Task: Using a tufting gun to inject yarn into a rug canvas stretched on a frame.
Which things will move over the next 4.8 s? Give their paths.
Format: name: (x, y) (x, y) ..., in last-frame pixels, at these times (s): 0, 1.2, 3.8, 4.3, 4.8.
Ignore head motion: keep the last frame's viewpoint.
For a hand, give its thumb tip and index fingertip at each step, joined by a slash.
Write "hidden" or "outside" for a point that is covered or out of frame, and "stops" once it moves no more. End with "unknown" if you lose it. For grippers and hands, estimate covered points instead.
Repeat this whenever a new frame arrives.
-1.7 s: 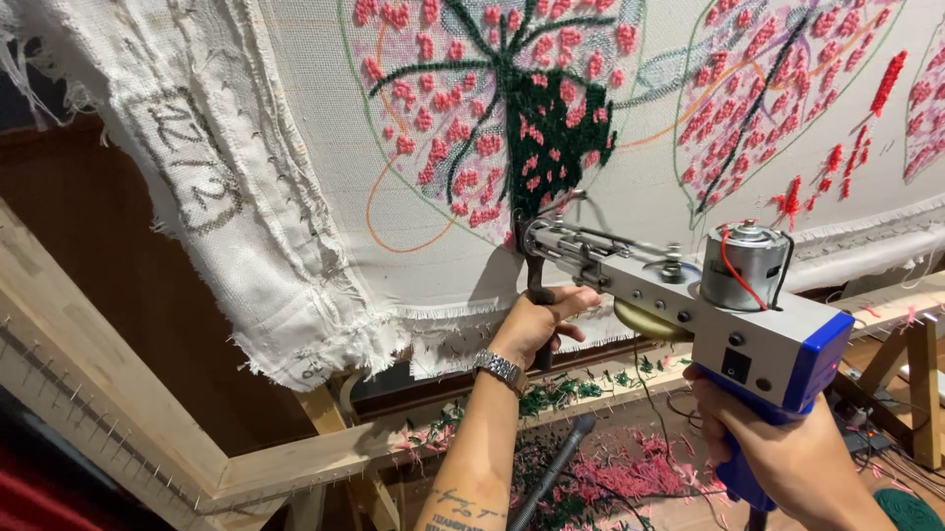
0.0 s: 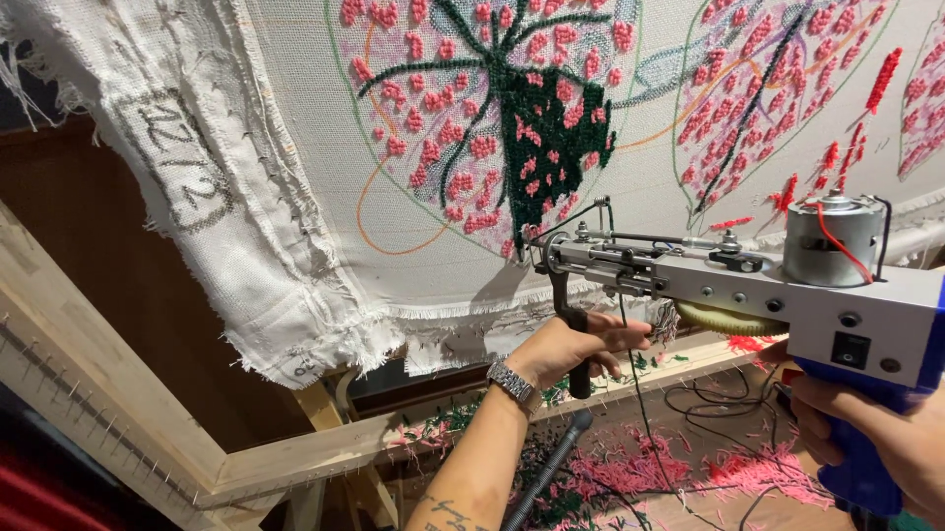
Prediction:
silver and blue tufting gun: (760, 288) (681, 326) hidden (870, 273) (934, 259)
left hand: (620, 342)/(644, 327) (582, 298)/(584, 300) (551, 259)/(528, 263) (707, 312)/(717, 297) (744, 300)/(763, 304)
right hand: (890, 382)/(869, 358) (686, 430)/(689, 400) unknown

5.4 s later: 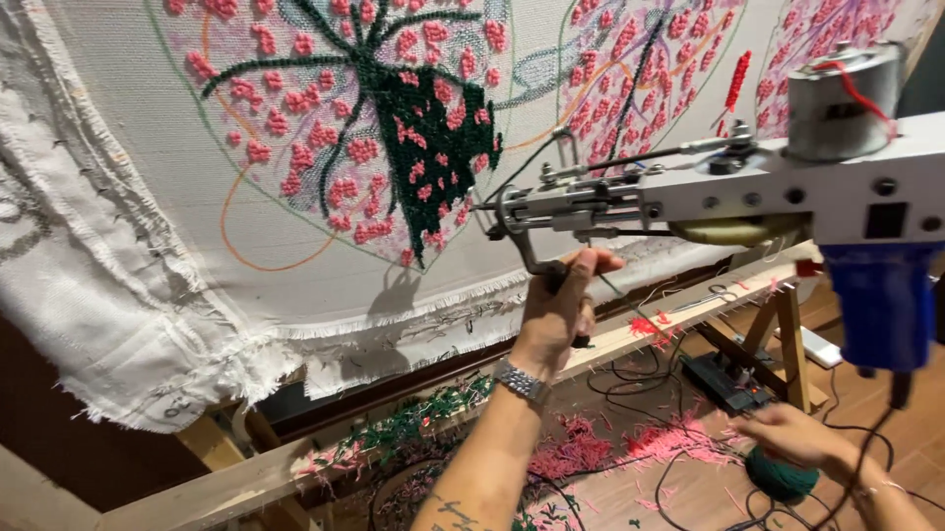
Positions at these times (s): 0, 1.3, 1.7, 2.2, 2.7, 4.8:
silver and blue tufting gun: (760, 192) (709, 167) (714, 169) (793, 231) (806, 284) (767, 328)
dark green yarn ball: (781, 472) (781, 472) (781, 472) (781, 472) (757, 405) (943, 519)
left hand: (587, 256)/(610, 261) (548, 234)/(571, 239) (557, 240)/(578, 243) (597, 273)/(609, 271) (636, 330)/(650, 329) (588, 378)/(596, 390)
right hand: (736, 426)/(756, 449) outside (845, 257)/(841, 245) (814, 379)/(806, 356) (744, 447)/(768, 427) outside/(939, 526)

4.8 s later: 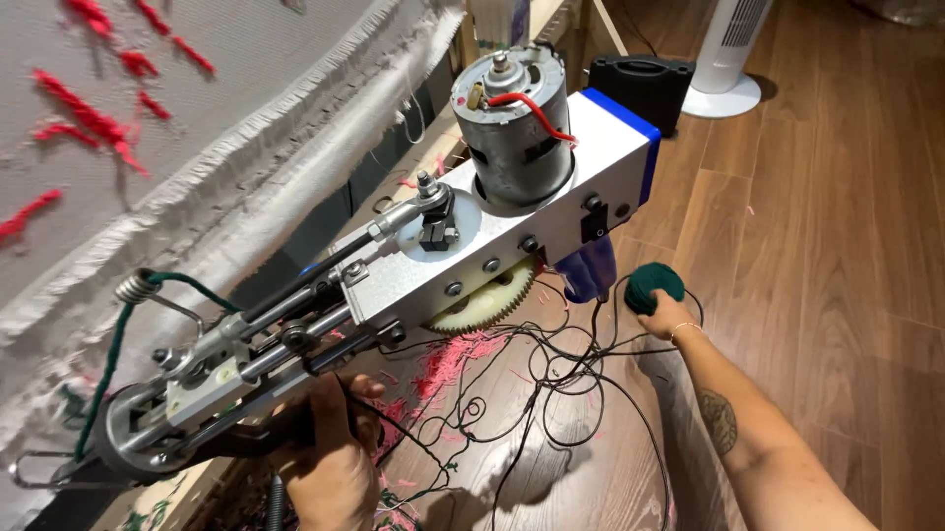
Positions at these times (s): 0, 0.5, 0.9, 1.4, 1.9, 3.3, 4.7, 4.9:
silver and blue tufting gun: (475, 254) (498, 261) (403, 287) (405, 314) (326, 333) (140, 442) (11, 505) outside
dark green yarn ball: (653, 289) (710, 380) outside hidden hidden hidden hidden hidden
left hand: (316, 454)/(339, 454) (317, 411)/(351, 384) (261, 498)/(294, 441) (237, 498)/(283, 452) outside/(243, 526) outside outside outside
right hand: (638, 319)/(652, 290) (611, 239)/(575, 244) (597, 371)/(523, 340) (510, 370)/(488, 375) (441, 375)/(426, 393) outside/(289, 521) outside outside

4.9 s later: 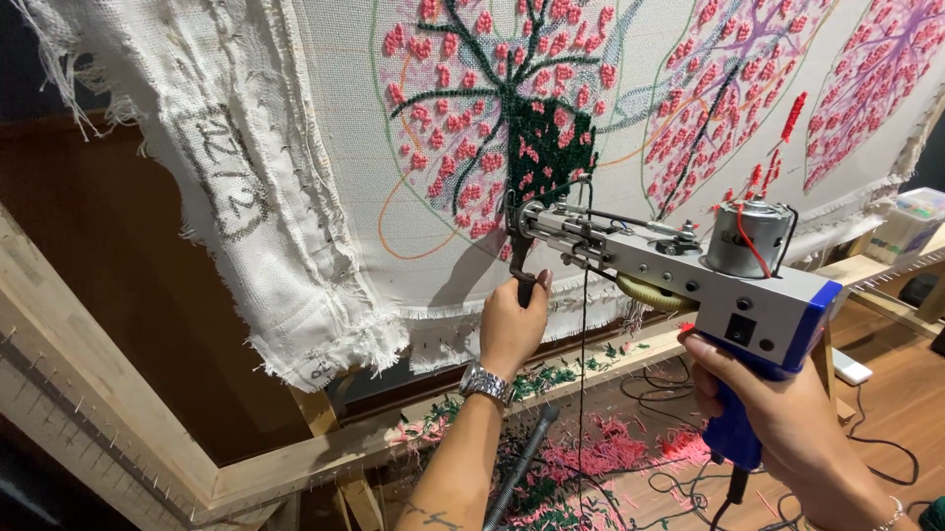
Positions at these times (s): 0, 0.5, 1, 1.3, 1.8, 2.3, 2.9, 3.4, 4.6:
silver and blue tufting gun: (676, 276) (632, 278) (627, 281) (628, 278) (625, 272) (627, 272) (632, 273) (630, 290) (722, 288)
left hand: (548, 274)/(540, 303) (513, 269)/(506, 285) (507, 266)/(501, 280) (508, 263)/(498, 281) (507, 260)/(497, 270) (508, 253)/(498, 262) (508, 255)/(499, 259) (511, 262)/(503, 276) (598, 278)/(612, 284)
right hand: (694, 344)/(700, 352) (634, 346)/(639, 351) (627, 351)/(629, 353) (623, 356)/(614, 349) (622, 354)/(614, 349) (616, 349)/(610, 345) (620, 354)/(612, 345) (627, 367)/(619, 354) (743, 377)/(730, 353)

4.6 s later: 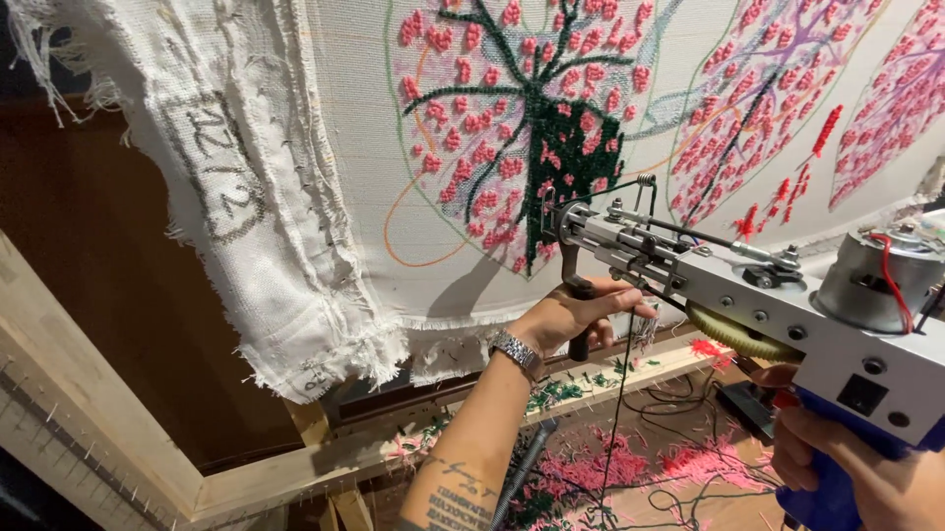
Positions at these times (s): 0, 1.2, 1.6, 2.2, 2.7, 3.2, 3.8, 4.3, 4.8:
silver and blue tufting gun: (768, 313) (687, 294) (660, 306) (659, 313) (662, 301) (672, 288) (720, 287) (800, 283) (827, 272)
left hand: (631, 295)/(644, 301) (587, 286)/(591, 290) (563, 280)/(561, 292) (558, 280)/(555, 290) (559, 268)/(552, 282) (563, 256)/(554, 270) (593, 266)/(586, 273) (663, 286)/(675, 296) (533, 211)/(515, 197)
right hand: (787, 411)/(771, 381) (705, 390)/(696, 368) (668, 403)/(663, 388) (664, 412)/(657, 394) (668, 395)/(660, 380) (673, 388)/(664, 369) (740, 398)/(725, 371) (841, 399)/(801, 373) (861, 393)/(826, 358)

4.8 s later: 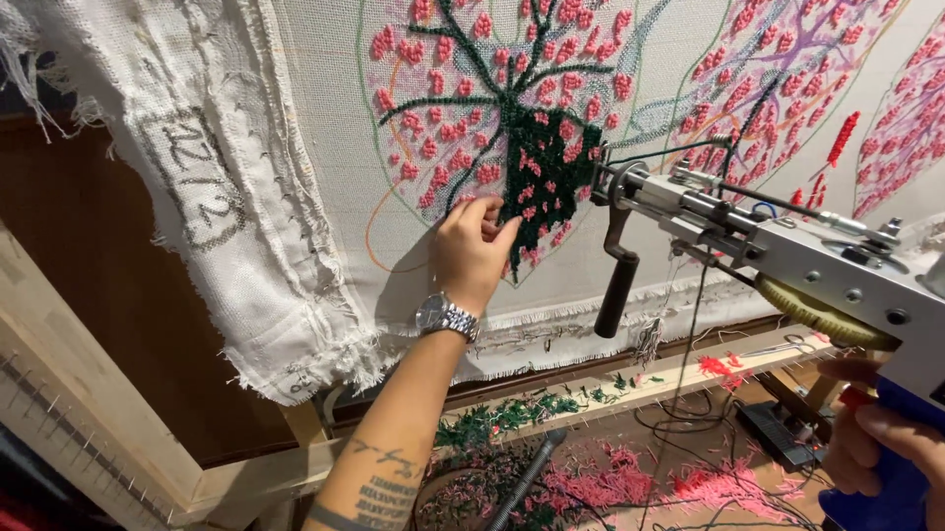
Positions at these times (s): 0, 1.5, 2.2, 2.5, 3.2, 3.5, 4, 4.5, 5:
silver and blue tufting gun: (834, 283) (746, 328) (720, 331) (714, 331) (670, 332) (674, 329) (749, 320) (745, 326) (712, 325)
left hand: (516, 219)/(499, 205) (611, 332)/(615, 320) (608, 347)/(606, 354) (609, 343)/(605, 345) (575, 310)/(573, 309) (578, 307)/(577, 307) (610, 318)/(618, 322) (618, 340)/(625, 348) (613, 344)/(607, 352)
right hand: (870, 413)/(835, 375) (790, 439)/(767, 407) (766, 436)/(748, 408) (759, 438)/(742, 407) (686, 430)/(689, 403) (693, 429)/(693, 400) (774, 438)/(756, 406) (793, 447)/(772, 414) (766, 442)/(745, 406)

